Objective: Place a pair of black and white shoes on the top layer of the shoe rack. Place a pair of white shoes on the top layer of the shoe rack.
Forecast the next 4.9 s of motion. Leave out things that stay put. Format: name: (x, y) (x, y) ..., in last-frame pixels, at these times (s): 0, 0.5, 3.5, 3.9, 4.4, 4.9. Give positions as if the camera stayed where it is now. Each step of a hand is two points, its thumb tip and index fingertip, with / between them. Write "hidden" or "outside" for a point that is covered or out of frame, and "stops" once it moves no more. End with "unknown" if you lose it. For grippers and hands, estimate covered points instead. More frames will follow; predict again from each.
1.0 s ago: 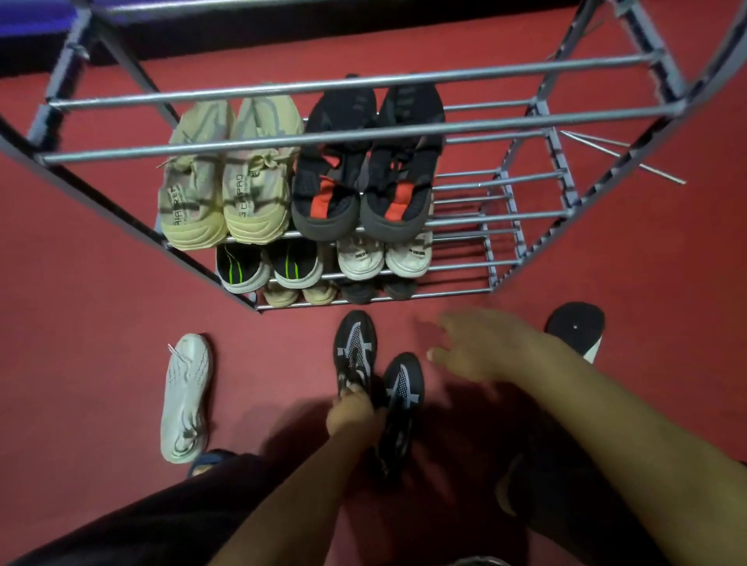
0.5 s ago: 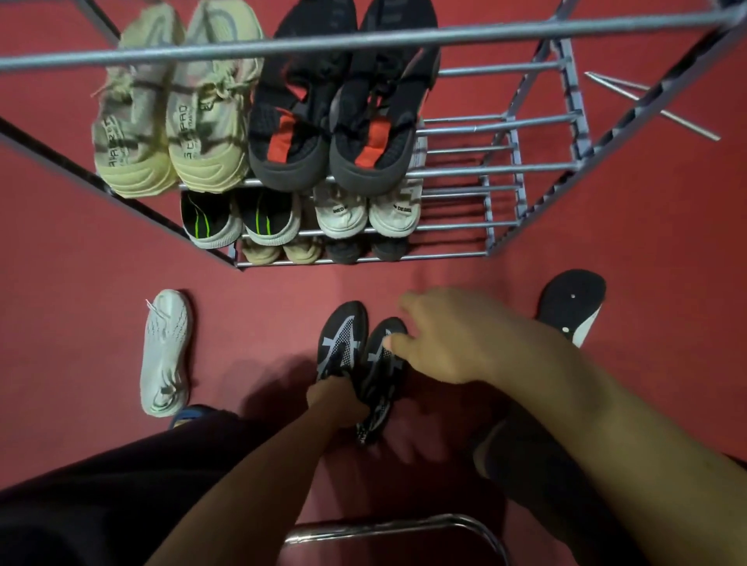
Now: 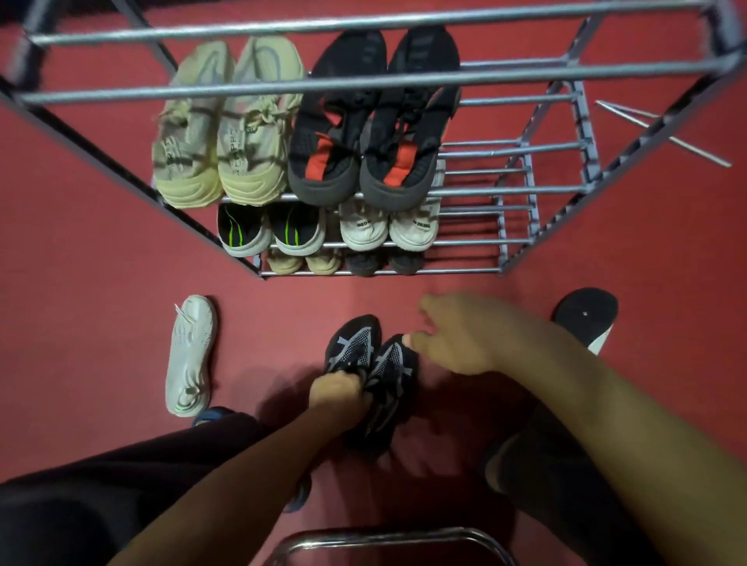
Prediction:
black and white sneaker: (349, 359) (212, 318) hidden hidden hidden outside
black and white sneaker: (386, 390) (318, 413) hidden hidden hidden outside
white sneaker with loose laces: (190, 355) hidden (401, 351) (404, 357) (405, 361) (418, 369)
white sneaker with black sole: (585, 321) (585, 321) (572, 338) (563, 318) (533, 334) (492, 385)
left hand: (369, 393)/(352, 388) (254, 414)/(196, 440) (412, 354)/(408, 358) (424, 375)/(387, 366) (409, 383)/(395, 382) (406, 372)/(409, 386)
right hand: (402, 335)/(422, 310) (415, 316)/(446, 321) (570, 386)/(573, 398) (523, 353)/(542, 349) (492, 349)/(532, 349) (467, 420)/(479, 379)

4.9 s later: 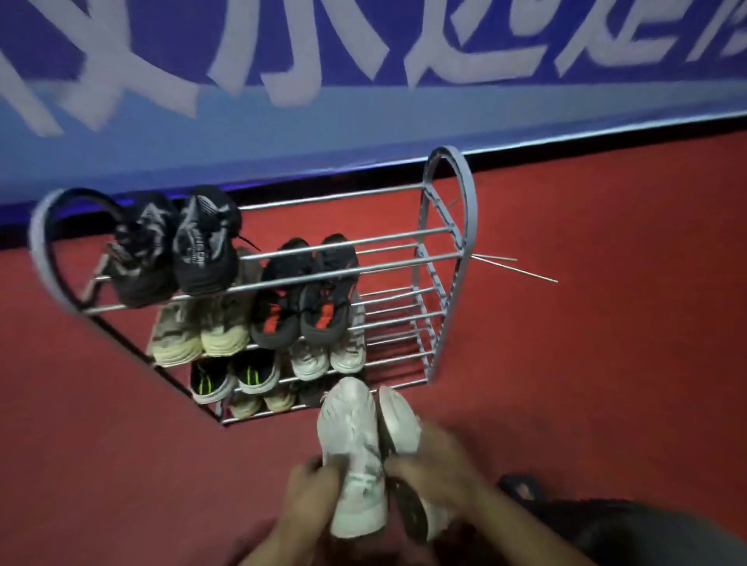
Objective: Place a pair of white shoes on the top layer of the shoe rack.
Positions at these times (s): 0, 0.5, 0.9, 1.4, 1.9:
white sneaker with loose laces: (353, 455) (282, 219) (280, 228) (260, 224) (257, 224)
white sneaker with black sole: (409, 457) (330, 169) (326, 217) (333, 218) (312, 221)
left hand: (344, 460)/(349, 474) (260, 221)/(273, 233) (301, 291)/(273, 247) (310, 275)/(271, 268) (291, 277)/(268, 254)
right hand: (381, 472)/(394, 450) (329, 220)/(351, 158) (320, 280)/(340, 214) (318, 273)/(344, 247) (305, 283)/(318, 228)

